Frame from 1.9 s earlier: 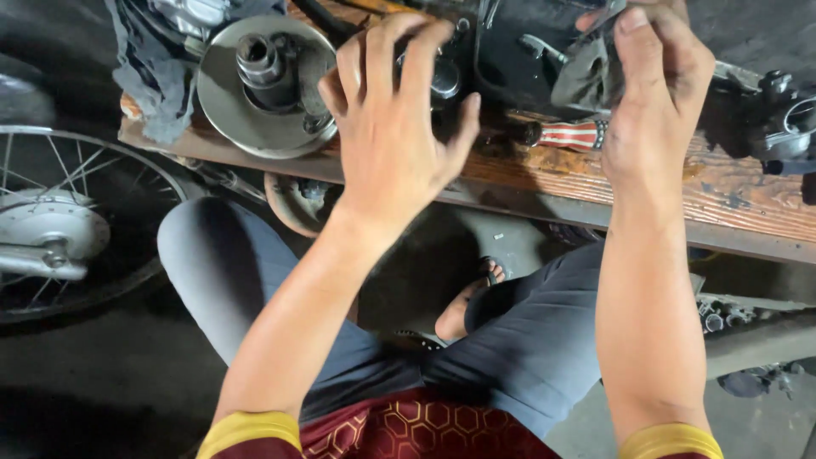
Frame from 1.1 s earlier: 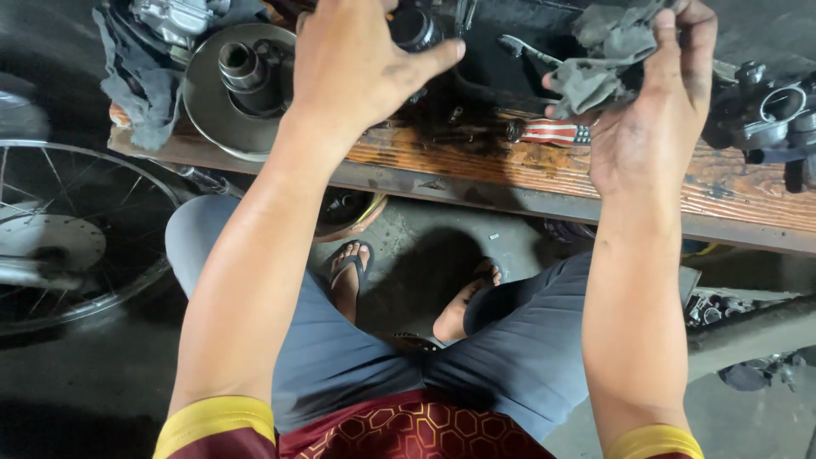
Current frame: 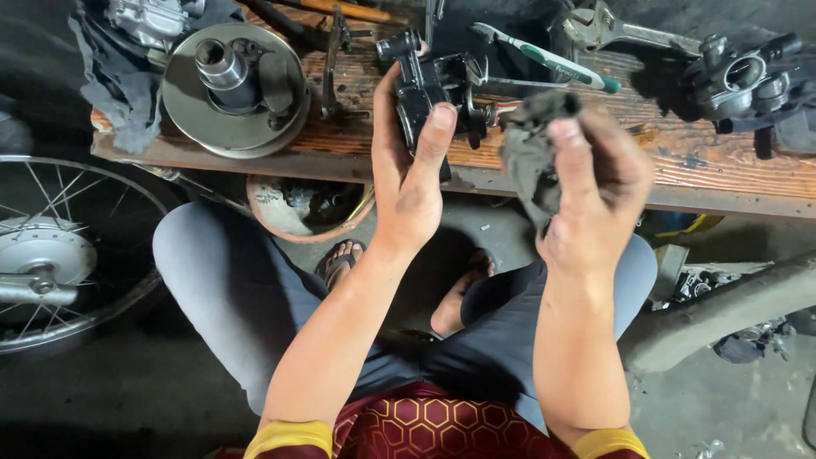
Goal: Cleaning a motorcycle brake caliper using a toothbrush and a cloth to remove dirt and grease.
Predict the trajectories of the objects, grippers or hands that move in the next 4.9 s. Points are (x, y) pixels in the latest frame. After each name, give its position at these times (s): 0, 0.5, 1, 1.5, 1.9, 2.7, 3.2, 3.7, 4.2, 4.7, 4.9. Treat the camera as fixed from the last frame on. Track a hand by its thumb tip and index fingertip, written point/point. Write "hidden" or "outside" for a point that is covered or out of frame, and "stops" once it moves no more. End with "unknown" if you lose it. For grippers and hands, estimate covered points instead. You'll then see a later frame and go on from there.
black motorcycle brake caliper: (433, 99) (428, 125) (442, 123) (433, 123) (430, 120) (409, 126) (455, 124) (488, 158) (504, 169) (482, 182) (485, 194)
small grey cleaning cloth: (535, 147) (477, 137) (471, 137) (466, 130) (462, 129) (478, 200) (482, 186) (522, 210) (548, 188) (496, 153) (502, 156)
left hand: (447, 118)/(420, 60) (454, 145)/(425, 89) (461, 156)/(425, 104) (443, 147)/(412, 99) (443, 145)/(414, 100) (388, 142)/(375, 100) (443, 150)/(426, 100) (463, 171)/(473, 131) (480, 165)/(489, 133) (488, 192)/(491, 155) (501, 204)/(500, 154)
right hand: (552, 135)/(558, 113) (462, 111)/(519, 66) (469, 156)/(506, 142) (464, 164)/(473, 138) (472, 170)/(464, 149) (508, 189)/(512, 178) (490, 196)/(490, 176) (539, 189)/(553, 176) (593, 157)/(586, 151) (512, 194)/(514, 184) (516, 189)/(529, 170)

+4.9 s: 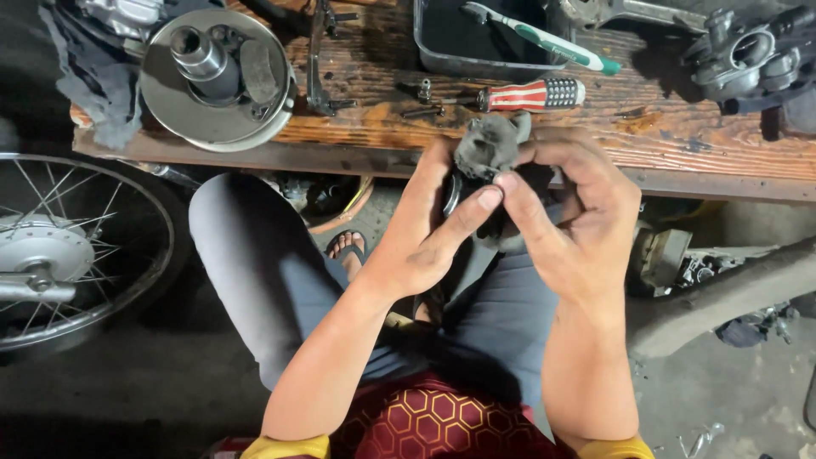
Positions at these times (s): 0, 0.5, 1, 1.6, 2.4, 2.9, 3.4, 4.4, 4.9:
black motorcycle brake caliper: (474, 191) (467, 191) (432, 194) (484, 181) (471, 171) (484, 181) (482, 186) (516, 124) (506, 95)
small grey cleaning cloth: (491, 150) (505, 123) (440, 154) (454, 157) (433, 116) (441, 127) (448, 144) (494, 149) (446, 84)
left hand: (491, 201)/(489, 149) (473, 228)/(434, 111) (442, 196)/(413, 97) (469, 198)/(458, 159) (458, 132)/(435, 127) (460, 144)/(438, 131) (458, 154)/(454, 121) (507, 157)/(505, 125) (461, 90)/(465, 67)
right hand: (506, 185)/(519, 164) (526, 175)/(537, 149) (456, 205)/(451, 189) (526, 236)/(527, 132) (506, 123)/(466, 123) (504, 158)/(465, 162) (502, 160)/(471, 162) (528, 121)/(493, 104) (512, 77)/(484, 57)

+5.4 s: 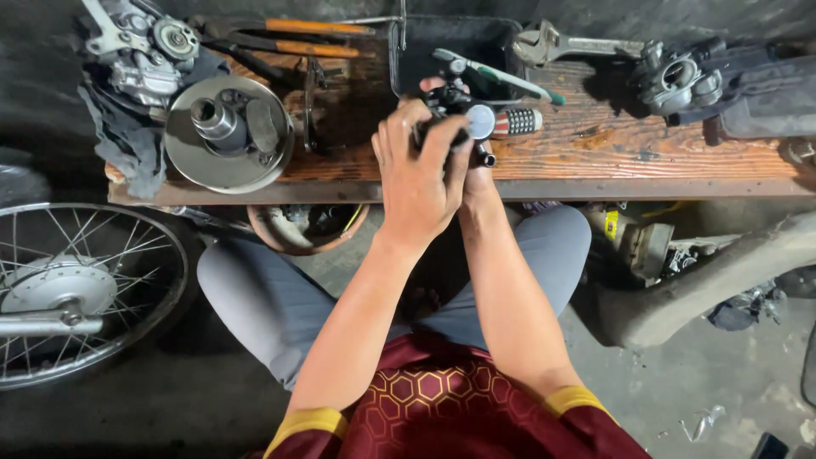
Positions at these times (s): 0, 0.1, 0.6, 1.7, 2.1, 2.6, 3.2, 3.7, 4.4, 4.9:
black motorcycle brake caliper: (467, 121) (455, 117) (431, 117) (404, 128) (410, 145) (425, 135) (422, 120) (441, 125) (439, 119) (434, 127)
small grey cleaning cloth: (436, 134) (428, 120) (455, 148) (426, 137) (362, 105) (430, 133) (431, 140) (329, 159) (429, 172) (407, 198)
left hand: (471, 135)/(467, 115) (445, 108)/(437, 90) (464, 133)/(469, 115) (431, 142)/(413, 125) (370, 107)/(356, 95) (442, 168)/(460, 141) (446, 169)/(463, 149) (346, 165)/(335, 160) (430, 171)/(427, 160) (411, 177)/(410, 168)
right hand: (455, 97)/(436, 76) (454, 99)/(437, 77) (436, 119)/(418, 88) (414, 136)/(406, 101) (428, 108)/(402, 101) (433, 123)/(412, 92) (428, 112)/(403, 96) (438, 111)/(405, 97) (426, 118)/(400, 101) (432, 116)/(397, 103)

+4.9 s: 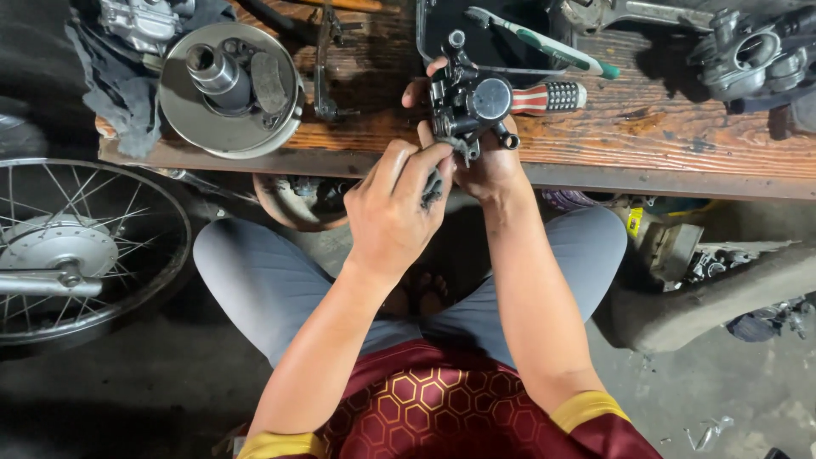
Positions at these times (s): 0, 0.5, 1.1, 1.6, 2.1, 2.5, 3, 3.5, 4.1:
black motorcycle brake caliper: (471, 103) (458, 109) (466, 107) (472, 98) (475, 116) (473, 116) (460, 117) (470, 114) (463, 129)
small grey cleaning cloth: (436, 179) (427, 185) (427, 195) (422, 161) (414, 170) (402, 127) (394, 162) (407, 149) (396, 144)
left hand: (441, 157)/(443, 146) (442, 167)/(431, 155) (446, 173)/(442, 163) (444, 149)/(437, 133) (437, 150)/(437, 141) (430, 110)/(421, 95) (435, 119)/(410, 105) (413, 133)/(433, 102) (416, 152)/(433, 145)
right hand: (469, 91)/(432, 74) (456, 91)/(431, 68) (460, 93)/(431, 70) (451, 106)/(430, 74) (440, 126)/(430, 78) (469, 100)/(441, 100) (466, 83)/(428, 82) (472, 91)/(438, 84) (463, 86)/(431, 90)

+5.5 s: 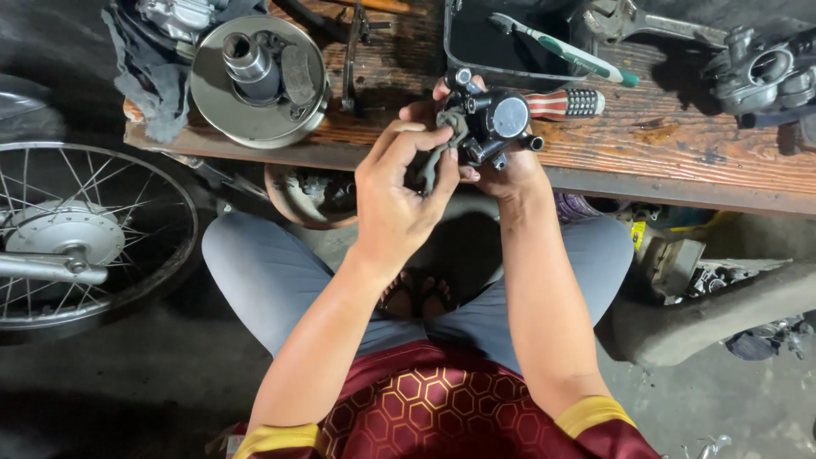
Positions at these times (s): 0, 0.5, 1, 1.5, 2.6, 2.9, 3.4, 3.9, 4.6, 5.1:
black motorcycle brake caliper: (491, 121) (492, 123) (488, 123) (476, 140) (451, 154) (445, 162) (450, 169) stops
small grey cleaning cloth: (437, 147) (444, 129) (419, 133) (421, 138) (464, 213) (485, 226) (530, 197) (498, 170) (513, 201) (495, 204)
left hand: (453, 152)/(454, 134) (451, 126)/(461, 105) (447, 123)/(439, 106) (443, 119)/(451, 109) (422, 155)/(431, 127) (396, 148)/(436, 124) (399, 161)/(446, 137) (412, 156)/(446, 137) (411, 155)/(448, 147) (411, 152)/(440, 158)
right hand: (482, 82)/(445, 99) (477, 90)/(441, 102) (479, 93)/(441, 100) (472, 110)/(440, 92) (487, 185)/(502, 116) (455, 240)/(489, 152) (538, 206)/(532, 183) (489, 202)/(488, 168) (513, 183)/(524, 163) (500, 175)/(496, 164)

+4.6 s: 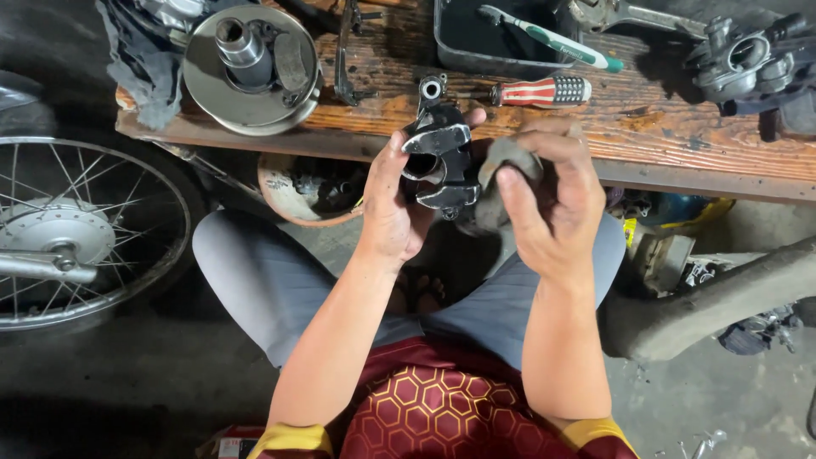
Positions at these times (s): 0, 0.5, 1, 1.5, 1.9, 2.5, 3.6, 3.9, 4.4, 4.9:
black motorcycle brake caliper: (440, 156) (442, 151) (441, 152) (451, 160) (461, 175) (456, 182) (453, 181) (444, 161) (436, 127) (438, 146)
small grey cleaning cloth: (504, 181) (486, 185) (498, 198) (514, 180) (524, 182) (505, 156) (501, 147) (508, 143) (486, 207) (482, 145)
left hand: (401, 136)/(438, 128) (401, 134)/(430, 140) (411, 133)/(440, 135) (424, 136)/(441, 133) (452, 165)/(462, 144) (459, 194)/(455, 158) (461, 190)/(461, 159) (449, 171)/(435, 138) (432, 152)/(420, 113) (459, 175)/(419, 122)
right hand: (504, 162)/(514, 142) (490, 155)/(486, 144) (489, 179)/(484, 174) (499, 162)/(494, 159) (528, 156)/(517, 149) (501, 177)/(479, 163) (497, 171)/(473, 153) (513, 167)/(497, 158) (484, 194)/(497, 189) (469, 130)/(507, 91)

